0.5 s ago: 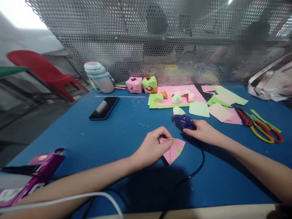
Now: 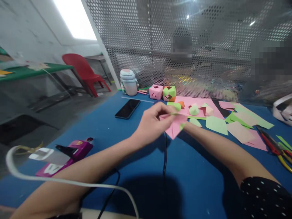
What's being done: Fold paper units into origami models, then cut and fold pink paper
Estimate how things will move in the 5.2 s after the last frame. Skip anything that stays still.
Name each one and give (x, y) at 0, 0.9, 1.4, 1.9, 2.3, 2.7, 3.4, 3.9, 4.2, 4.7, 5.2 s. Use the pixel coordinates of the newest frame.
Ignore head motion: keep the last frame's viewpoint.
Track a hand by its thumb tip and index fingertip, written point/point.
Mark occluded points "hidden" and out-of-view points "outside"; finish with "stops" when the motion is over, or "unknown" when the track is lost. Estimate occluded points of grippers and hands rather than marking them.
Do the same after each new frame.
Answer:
blue hot glue gun: (183, 126) (155, 113) stops
lime green and pink paper unit: (174, 125) (184, 134) (207, 145) (208, 138) (209, 138) (209, 139) (212, 145) (196, 121) (196, 122) (204, 126) (205, 128)
pale green and pink paper unit: (195, 123) (195, 123) (195, 123) (195, 123) (195, 123) (195, 123) (194, 123) (209, 125) (216, 121) (217, 121) (221, 125)
left hand: (173, 118)/(171, 117) (186, 129)/(183, 128) (210, 139)/(206, 138) (210, 131)/(205, 134) (212, 133)/(206, 135) (208, 136)/(207, 137) (210, 142)/(213, 141) (199, 123)/(196, 115) (195, 116)/(198, 115) (206, 124)/(204, 121) (206, 130)/(204, 123)

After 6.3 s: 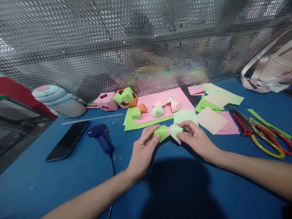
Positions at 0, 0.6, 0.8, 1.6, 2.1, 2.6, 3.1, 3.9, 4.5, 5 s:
lime green and pink paper unit: (162, 133) (163, 133) (163, 134) (164, 137) (165, 137) (166, 137) (165, 143) (161, 138) stops
left hand: (160, 134)/(160, 126) (163, 136)/(163, 125) (163, 137)/(162, 124) (163, 137)/(163, 126) (163, 136)/(164, 126) (164, 135)/(165, 126) (170, 144)/(169, 132) (160, 136)/(163, 127) (161, 146)/(164, 127) (164, 144)/(168, 130)
right hand: (177, 133)/(179, 128) (176, 137)/(170, 125) (175, 138)/(170, 126) (178, 138)/(171, 127) (180, 129)/(174, 123) (178, 131)/(172, 123) (180, 129)/(173, 123) (180, 131)/(176, 127) (173, 146)/(167, 127) (176, 142)/(169, 127)

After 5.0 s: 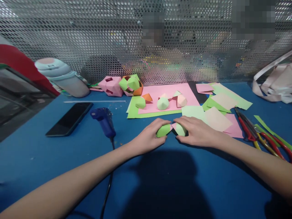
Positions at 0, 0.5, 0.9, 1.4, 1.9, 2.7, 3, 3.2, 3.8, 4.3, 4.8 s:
lime green and pink paper unit: (164, 130) (163, 131) (166, 131) (162, 121) (162, 125) (165, 128) (165, 125) stops
pale green and pink paper unit: (179, 129) (178, 129) (178, 125) (182, 122) (180, 125) (178, 128) (177, 126) (176, 128) (173, 134) stops
left hand: (166, 136)/(172, 123) (171, 140)/(170, 122) (165, 128)/(165, 127) (158, 120)/(161, 119) (160, 121)/(161, 120) (164, 122)/(164, 115) (171, 133)/(167, 116) (171, 134)/(169, 117) (158, 117)/(160, 106) (151, 106)/(151, 94) (151, 105)/(151, 95)
right hand: (178, 136)/(173, 121) (175, 126)/(178, 129) (181, 121)/(182, 125) (187, 118)/(188, 121) (184, 121)/(187, 125) (181, 121)/(184, 125) (181, 121)/(183, 125) (179, 123)/(180, 126) (184, 118)/(186, 122) (158, 109)/(158, 96) (160, 107)/(158, 98)

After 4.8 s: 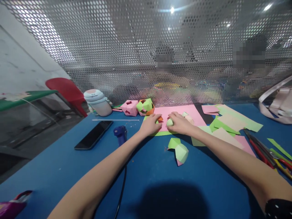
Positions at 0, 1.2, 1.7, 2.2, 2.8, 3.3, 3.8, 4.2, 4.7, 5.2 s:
green and orange paper unit pair: (159, 120) (166, 125) (164, 125) (165, 125) (172, 133) (175, 165) (158, 163) (162, 153) stops
pale green and pink paper unit: (170, 123) (184, 135) (179, 138) (178, 139) (180, 182) (180, 182) (180, 182) (180, 182) (180, 172) (194, 203)
peach and pink paper unit: hidden (182, 124) (178, 125) (177, 126) (187, 127) (200, 164) (203, 172) (183, 210) (167, 191) (164, 183)
left hand: (161, 124)/(162, 115) (169, 129)/(165, 116) (166, 130)/(163, 118) (160, 129)/(161, 117) (174, 134)/(170, 119) (180, 178)/(178, 154) (158, 164)/(158, 150) (175, 218)/(174, 187) (162, 193)/(159, 182) (161, 186)/(164, 179)
right hand: (169, 127)/(167, 118) (182, 138)/(183, 120) (180, 141)/(179, 122) (179, 143)/(179, 124) (190, 137)/(185, 124) (204, 178)/(196, 158) (204, 186)/(198, 165) outside/(179, 196) (185, 189)/(177, 185) (201, 201)/(200, 196)

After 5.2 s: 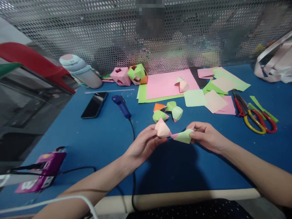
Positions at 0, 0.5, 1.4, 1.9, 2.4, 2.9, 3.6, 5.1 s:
pale green and pink paper unit: (184, 136) (185, 134) (183, 147) (182, 148) (180, 141) (177, 132) (175, 132) (184, 129)
peach and pink paper unit: (162, 129) (165, 137) (169, 151) (170, 149) (167, 141) (166, 136) (166, 138) (170, 140)
left hand: (160, 131)/(163, 128) (164, 136)/(164, 135) (171, 147)/(171, 143) (171, 141)/(172, 136) (170, 151)/(171, 129) (168, 143)/(167, 129) (170, 146)/(168, 130) (169, 138)/(169, 136)
right hand: (188, 134)/(188, 133) (190, 130)/(190, 130) (181, 140)/(183, 143) (179, 138)/(179, 140) (183, 131)/(180, 128) (182, 143)/(175, 127) (178, 141)/(174, 127) (188, 129)/(183, 122)

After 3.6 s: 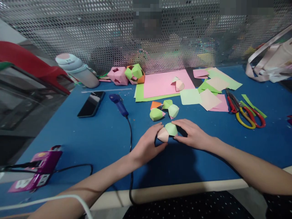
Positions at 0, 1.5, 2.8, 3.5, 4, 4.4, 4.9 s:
pale green and pink paper unit: (172, 129) (179, 125) (174, 130) (179, 133) stops
peach and pink paper unit: (163, 135) (167, 136) (165, 137) (168, 133) stops
left hand: (166, 142)/(164, 127) (165, 133)/(165, 132) (165, 132)/(164, 129) (162, 132)/(162, 125) (168, 142)/(171, 130) (169, 143)/(171, 129) (156, 122)/(155, 109)
right hand: (174, 137)/(170, 124) (183, 124)/(179, 118) (176, 129)/(174, 130) (178, 141)/(174, 124) (179, 143)/(172, 127) (179, 144)/(172, 127) (174, 111)/(171, 99)

